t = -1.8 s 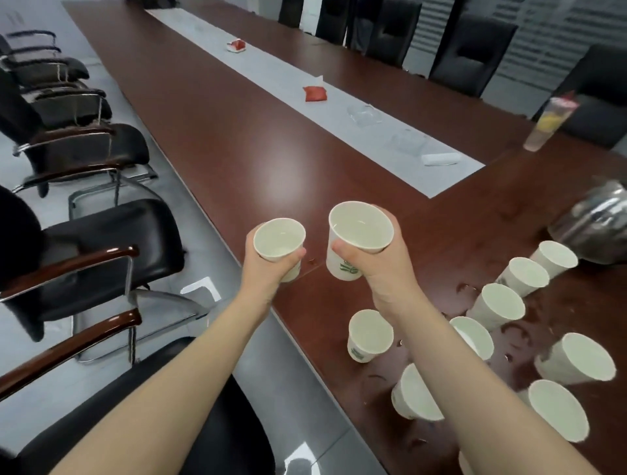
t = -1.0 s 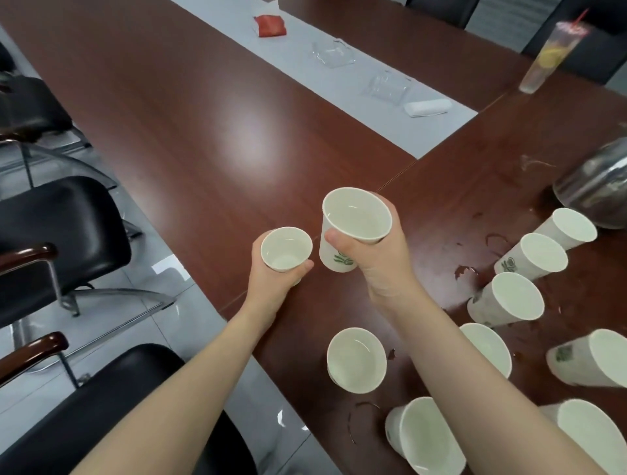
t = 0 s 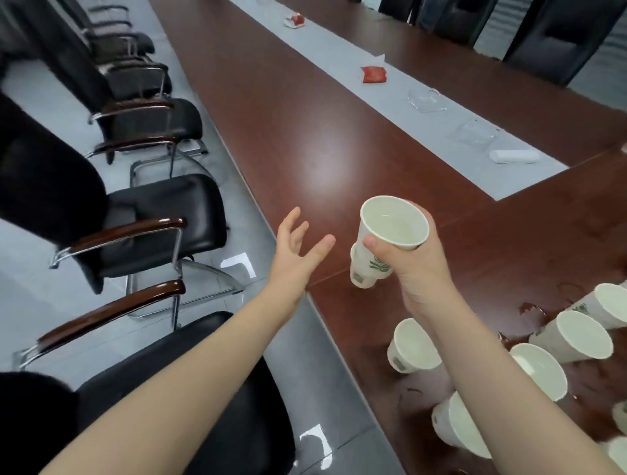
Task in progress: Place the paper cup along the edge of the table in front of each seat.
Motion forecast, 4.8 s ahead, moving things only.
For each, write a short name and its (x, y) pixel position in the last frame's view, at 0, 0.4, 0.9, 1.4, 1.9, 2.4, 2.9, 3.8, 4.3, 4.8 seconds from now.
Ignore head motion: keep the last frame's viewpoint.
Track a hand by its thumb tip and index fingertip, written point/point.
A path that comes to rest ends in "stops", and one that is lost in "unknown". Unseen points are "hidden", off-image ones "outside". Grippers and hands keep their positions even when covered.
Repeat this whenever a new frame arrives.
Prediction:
white paper cup with green logo: (389, 235) (60, 344) hidden hidden hidden outside outside (83, 61) (201, 74) (243, 104)
left hand: (338, 236)/(302, 206) (1, 264)/(83, 242) unknown
right hand: (360, 245)/(382, 208) outside/(86, 250) unknown

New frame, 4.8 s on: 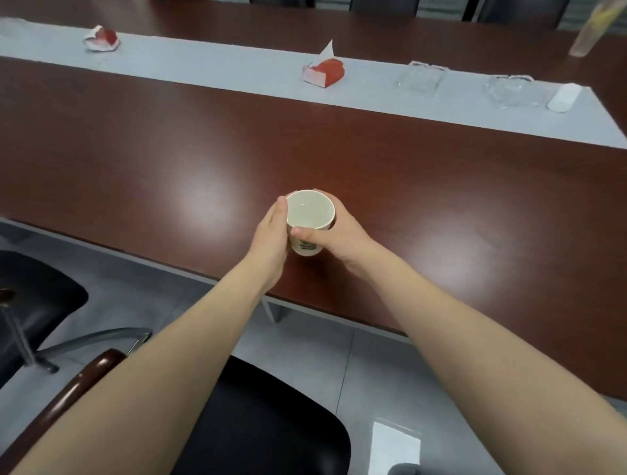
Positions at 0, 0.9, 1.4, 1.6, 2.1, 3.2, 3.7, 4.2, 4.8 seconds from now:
left hand: (281, 200)/(302, 201) (270, 197)/(277, 206) (300, 169)/(298, 168) unknown
right hand: (284, 240)/(304, 202) (312, 219)/(351, 190) (485, 235)/(526, 159) unknown

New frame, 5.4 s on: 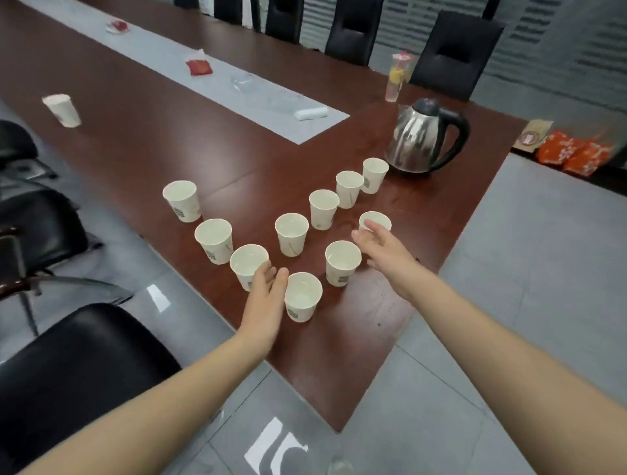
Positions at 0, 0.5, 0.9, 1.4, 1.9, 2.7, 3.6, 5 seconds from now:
white paper cup with green logo: (303, 297) (303, 297) (299, 295) (299, 295) (299, 294) (286, 287) hidden hidden
white paper cup with green logo: (342, 262) (342, 262) (343, 261) (343, 261) (341, 264) (321, 257) hidden hidden
left hand: (282, 266)/(270, 255) (300, 286)/(269, 286) (328, 291)/(292, 289) (329, 297)/(288, 286) (328, 294)/(287, 284) (313, 284)/(275, 270) unknown
right hand: (352, 229)/(363, 218) (338, 258)/(346, 234) (336, 279)/(339, 242) (334, 283)/(332, 254) (333, 281)/(332, 254) (314, 276)/(304, 244) unknown

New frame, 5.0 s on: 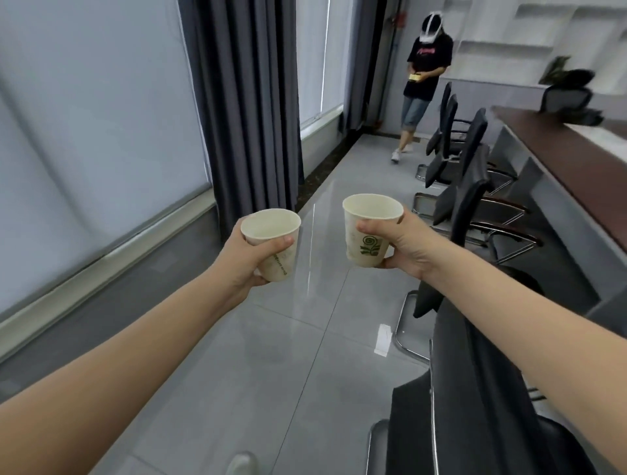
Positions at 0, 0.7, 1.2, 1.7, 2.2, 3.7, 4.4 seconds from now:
white paper cup with green logo: (272, 243) (329, 165) (374, 141) (397, 123) (438, 114) (572, 119) (577, 132)
white paper cup with green logo: (370, 229) (380, 167) (404, 152) (423, 134) (454, 116) (582, 130) (595, 154)
left hand: (292, 240)/(274, 215) (337, 164)/(337, 160) (382, 137)/(380, 137) (401, 120)/(402, 118) (443, 114)/(444, 108) (579, 116)/(582, 115) (581, 130)/(581, 131)
right hand: (356, 226)/(362, 203) (375, 169)/(385, 160) (396, 156)/(408, 148) (416, 135)/(428, 133) (449, 112)/(461, 116) (580, 128)/(594, 128) (586, 154)/(601, 156)

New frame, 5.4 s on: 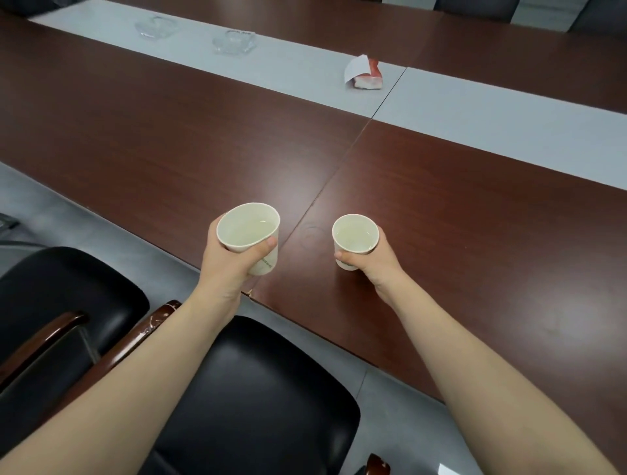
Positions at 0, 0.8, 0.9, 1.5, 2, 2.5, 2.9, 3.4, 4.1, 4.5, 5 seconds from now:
white paper cup with green logo: (251, 237) (74, 325) outside hidden hidden hidden hidden hidden outside outside (2, 109)
left hand: (277, 241)/(244, 211) (150, 321)/(119, 221) (82, 351)/(62, 223) unknown
right hand: (331, 259)/(349, 229) (387, 272)/(446, 241) (378, 267)/(437, 231) unknown

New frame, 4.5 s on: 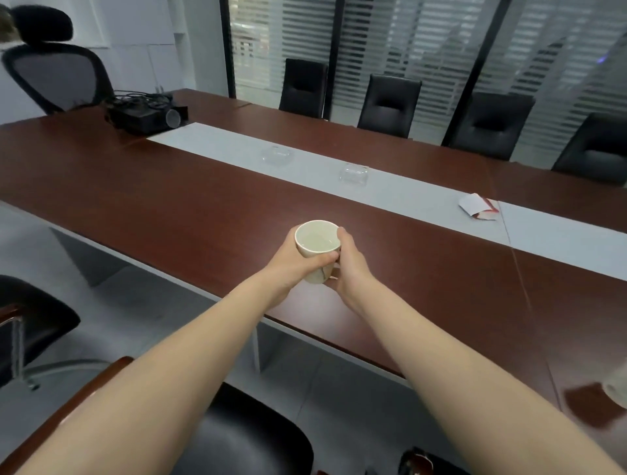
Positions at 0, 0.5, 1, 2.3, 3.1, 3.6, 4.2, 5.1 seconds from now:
white paper cup with green logo: (317, 250) (306, 261) (305, 272) (338, 289) hidden hidden hidden hidden
left hand: (341, 260)/(320, 232) (321, 274)/(311, 252) (319, 284)/(313, 263) (446, 279)/(391, 264) unknown
right hand: (335, 230)/(320, 239) (323, 250)/(310, 256) (322, 263)/(312, 264) (488, 292)/(469, 298) unknown

